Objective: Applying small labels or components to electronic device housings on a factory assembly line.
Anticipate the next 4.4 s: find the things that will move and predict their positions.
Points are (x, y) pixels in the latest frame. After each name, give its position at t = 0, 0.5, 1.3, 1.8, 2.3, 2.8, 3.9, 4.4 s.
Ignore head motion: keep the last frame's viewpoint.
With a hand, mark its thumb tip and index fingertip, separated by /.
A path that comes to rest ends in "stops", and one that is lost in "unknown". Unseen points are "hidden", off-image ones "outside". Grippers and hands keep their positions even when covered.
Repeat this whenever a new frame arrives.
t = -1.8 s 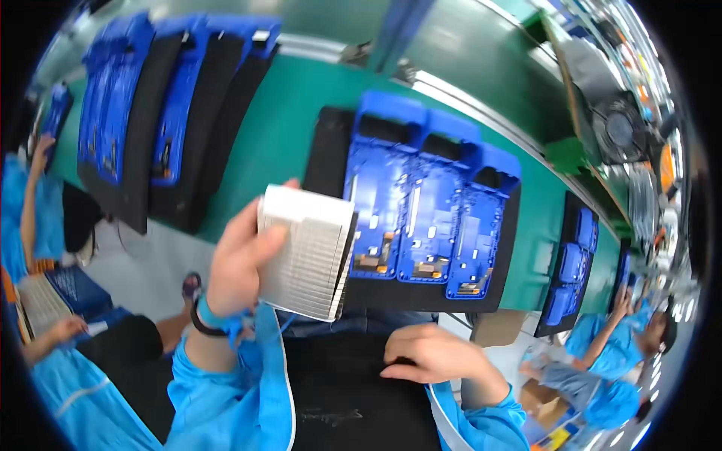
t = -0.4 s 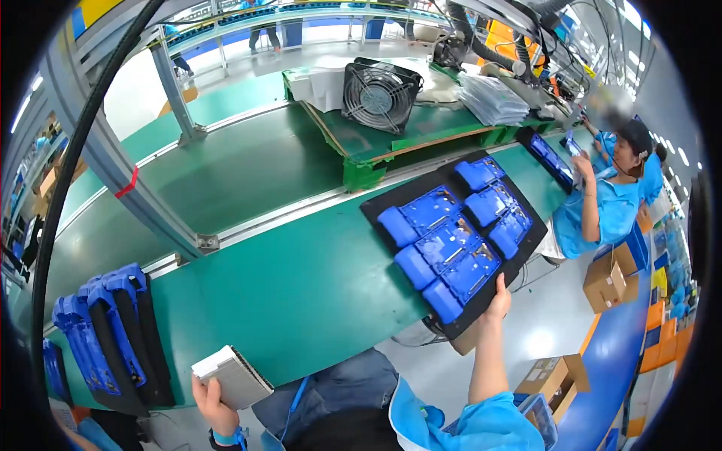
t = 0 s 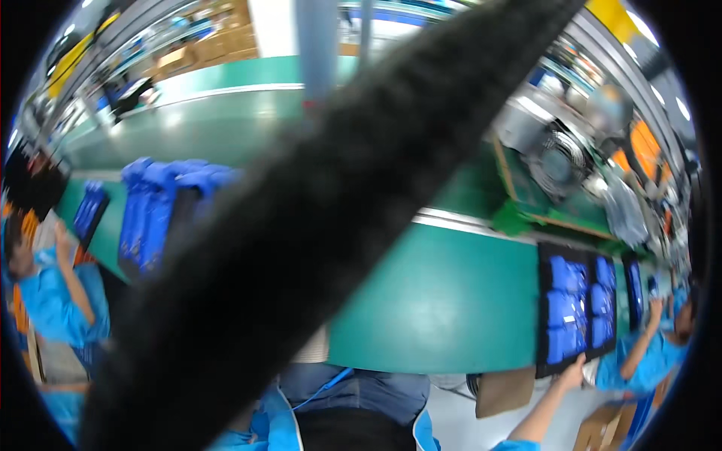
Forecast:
stack of grey foam pad sheets: (315, 345) (287, 350) (133, 268) (145, 273) (259, 379) (243, 331) (249, 388) (294, 325)
black tray with three blue housings: (152, 220) (152, 220) (152, 220) (152, 238) (260, 313) (368, 313) (364, 354) (385, 327)
stack of black trays with blue housings: (209, 189) (209, 189) (204, 235) (224, 255) (366, 307) (465, 306) (387, 208) (387, 208)
left hand: (280, 332)/(283, 312) (268, 349)/(270, 332) (117, 257)/(119, 237) (134, 253)/(140, 234) (246, 371)/(247, 327) (219, 318)/(235, 280) (228, 367)/(242, 332) (273, 306)/(279, 284)
right hand: (584, 350)/(581, 352) (378, 288)/(376, 279) (217, 248)/(225, 252) (229, 291)/(231, 284) (395, 329)/(387, 321) (494, 316)/(487, 310) (471, 361)/(478, 344) (472, 336)/(489, 327)

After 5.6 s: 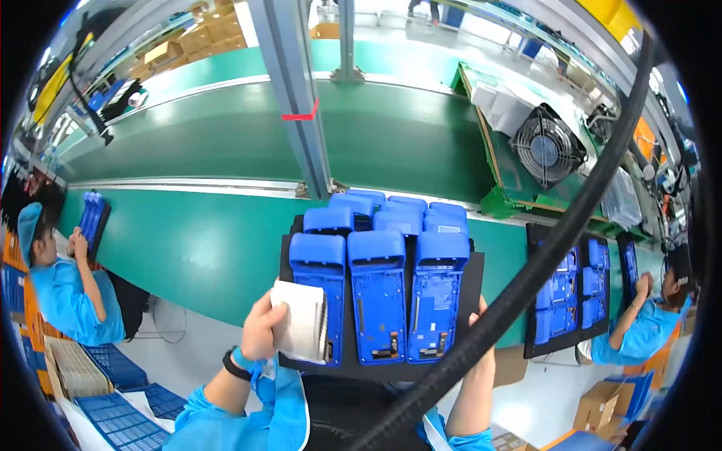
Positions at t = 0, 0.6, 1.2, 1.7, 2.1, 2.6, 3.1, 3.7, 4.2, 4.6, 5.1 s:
stack of grey foam pad sheets: (300, 321) (393, 356) (449, 344) (627, 359) (619, 378) (632, 406) (631, 399) (568, 363) (505, 290) (507, 283) (502, 272)
black tray with three blue housings: (378, 307) (376, 290) stops
left hand: (283, 303)/(293, 284) (378, 374)/(379, 339) unknown
right hand: (470, 317)/(463, 287) (385, 378)/(401, 322) (455, 355)/(459, 320) (645, 371)/(648, 346) (630, 399)/(644, 360) unknown

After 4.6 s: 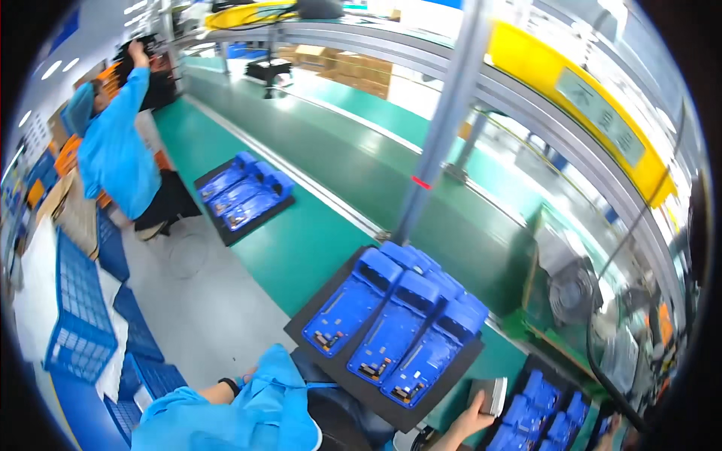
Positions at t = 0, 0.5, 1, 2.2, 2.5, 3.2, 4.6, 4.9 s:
stack of grey foam pad sheets: (489, 397) (489, 387) hidden (435, 395) (382, 367) (367, 363) (333, 323) (334, 322)
left hand: (283, 349)/(277, 344) (267, 367)/(264, 362) (276, 367)/(275, 365) (371, 385)/(397, 356) (378, 369)/(397, 350) (363, 374)/(372, 357) (327, 326)/(333, 307) (327, 326)/(334, 306)
right hand: (482, 394)/(490, 392) (484, 394)/(493, 395) (487, 392)/(497, 391) (437, 405)/(465, 388) (380, 376)/(408, 357) (387, 372)/(390, 367) (422, 389)/(421, 381) (422, 388)/(420, 381)

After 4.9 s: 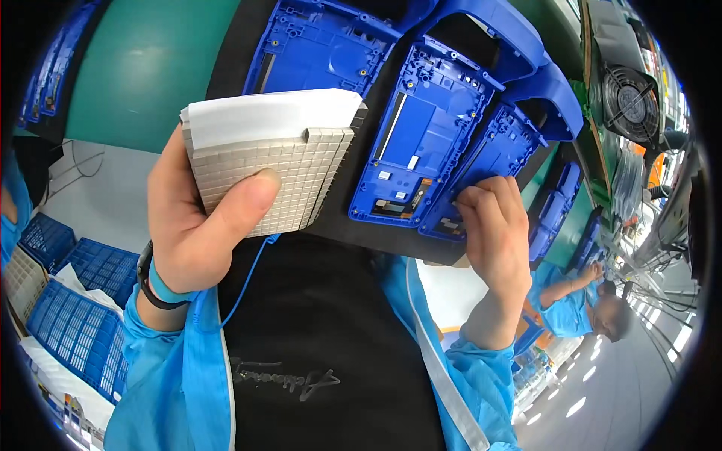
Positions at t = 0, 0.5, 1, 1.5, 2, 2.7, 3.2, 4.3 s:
stack of grey foam pad sheets: (274, 161) (278, 163) (282, 166) (279, 168) (357, 225) (307, 205) (207, 181) (213, 183)
small grey foam pad: hidden hidden hidden hidden hidden (391, 243) (407, 175) (407, 176)
right hand: (468, 205)/(467, 198) (469, 205)/(471, 200) (468, 222)/(473, 217) (467, 221)/(471, 215) (463, 237)/(478, 233) (401, 229)/(405, 236) (416, 177)/(414, 173) (422, 182)/(418, 174)

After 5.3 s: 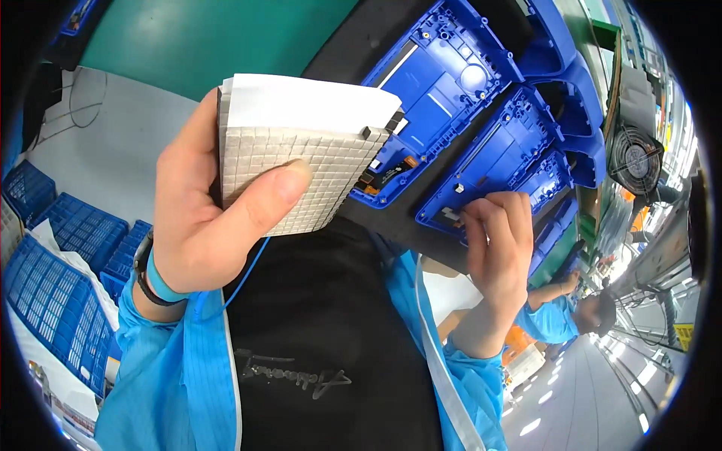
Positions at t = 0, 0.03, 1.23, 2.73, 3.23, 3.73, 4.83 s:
stack of grey foam pad sheets: (302, 152) (302, 153) (298, 146) (304, 173) (305, 172) hidden (305, 173)
left hand: (299, 179)/(289, 91) (299, 180)/(289, 90) (290, 175)/(282, 89) (301, 201)/(299, 133) (303, 200)/(298, 132) unknown
right hand: (472, 216)/(475, 207) (471, 216)/(474, 207) (471, 197)/(474, 192) stops

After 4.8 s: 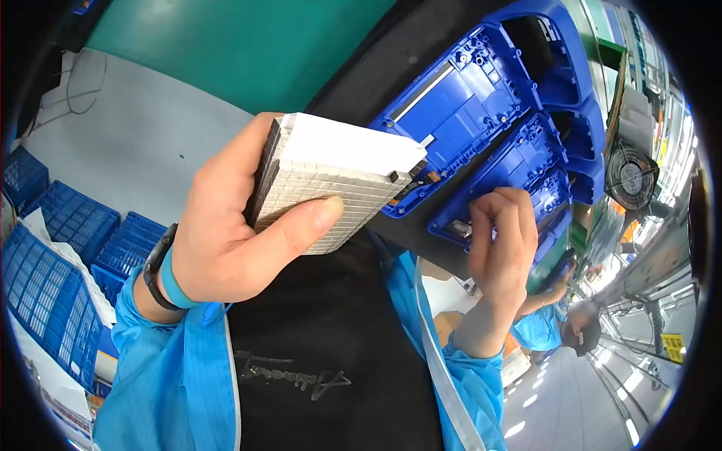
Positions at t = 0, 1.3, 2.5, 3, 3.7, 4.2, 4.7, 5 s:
stack of grey foam pad sheets: (334, 182) (312, 195) (257, 199) (238, 185) (235, 181) stops
left hand: (335, 210)/(331, 136) (314, 219)/(309, 153) (250, 211)/(252, 159) (231, 198)/(236, 148) (228, 196)/(234, 144) stops
right hand: (478, 206)/(483, 203) (487, 207)/(497, 207) (429, 185)/(427, 189) (425, 142)/(428, 144) (421, 143)/(429, 143) (431, 173)/(434, 173) (427, 173)/(430, 170) (424, 173)/(426, 169)

